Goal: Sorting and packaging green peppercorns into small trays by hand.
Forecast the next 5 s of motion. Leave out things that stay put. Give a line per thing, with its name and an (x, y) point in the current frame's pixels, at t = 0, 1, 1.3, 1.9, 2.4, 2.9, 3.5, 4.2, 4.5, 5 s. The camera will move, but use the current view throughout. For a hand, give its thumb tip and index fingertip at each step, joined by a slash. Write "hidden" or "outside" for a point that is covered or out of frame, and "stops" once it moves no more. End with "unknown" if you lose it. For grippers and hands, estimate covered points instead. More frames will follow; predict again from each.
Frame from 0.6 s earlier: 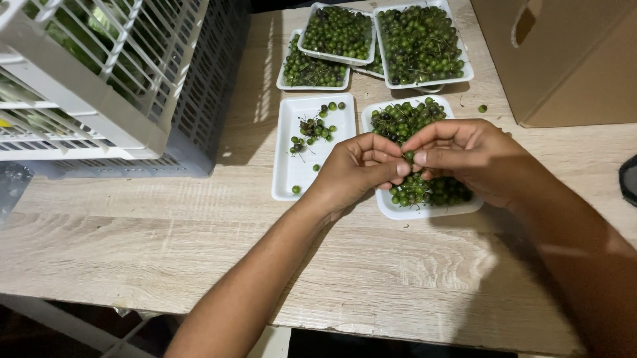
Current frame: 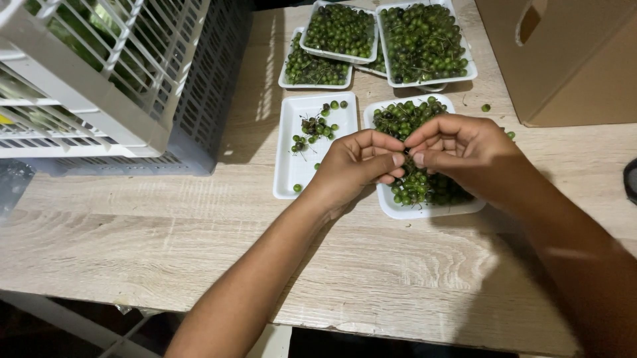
dark peppercorn: (408, 152) (467, 139) (485, 135) (478, 132) hidden hidden hidden hidden hidden hidden
small green peppercorn with stem: hidden hidden (379, 152) (372, 154) (367, 147) (369, 151) (378, 162) (360, 147) stops
green peppercorn: hidden hidden hidden hidden hidden hidden (406, 157) (353, 150) stops
left hand: (402, 161)/(402, 149) (388, 149)/(396, 146) (380, 143)/(384, 145) (361, 119)/(390, 139) (348, 108)/(386, 127) (353, 113)/(388, 130) (373, 124)/(401, 146) (347, 116)/(377, 128) (349, 115)/(379, 128) (352, 114)/(383, 127)
right hand: (415, 159)/(408, 151) (453, 141)/(442, 134) (494, 125)/(497, 142) (481, 119)/(477, 126) (424, 180)/(414, 181) (419, 179)/(410, 182) (412, 163)/(407, 157) (404, 182)/(398, 173) (396, 187)/(395, 180) (417, 158)/(413, 148)

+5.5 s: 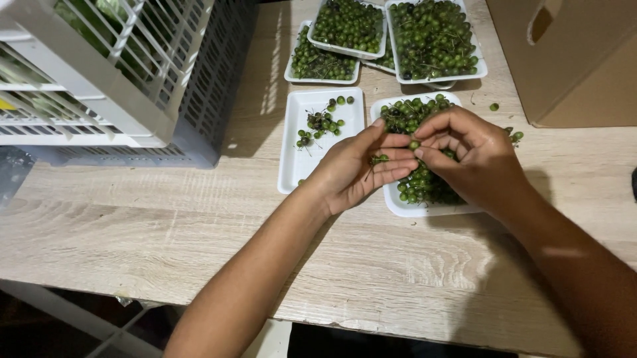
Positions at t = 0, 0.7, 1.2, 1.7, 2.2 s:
green peppercorn: (414, 145) (378, 144) (381, 148) (386, 155) (386, 156)
olive-green peppercorn: hidden hidden (412, 168) (417, 158) (417, 153)
left hand: (382, 120)/(412, 141) (371, 116)/(399, 132) (377, 121)/(402, 138) (390, 132)/(409, 145) (390, 133)/(410, 146)
right hand: (417, 157)/(417, 141) (427, 184)/(417, 186) (417, 172)/(411, 176) (424, 168)/(413, 156) (424, 160)/(418, 149)

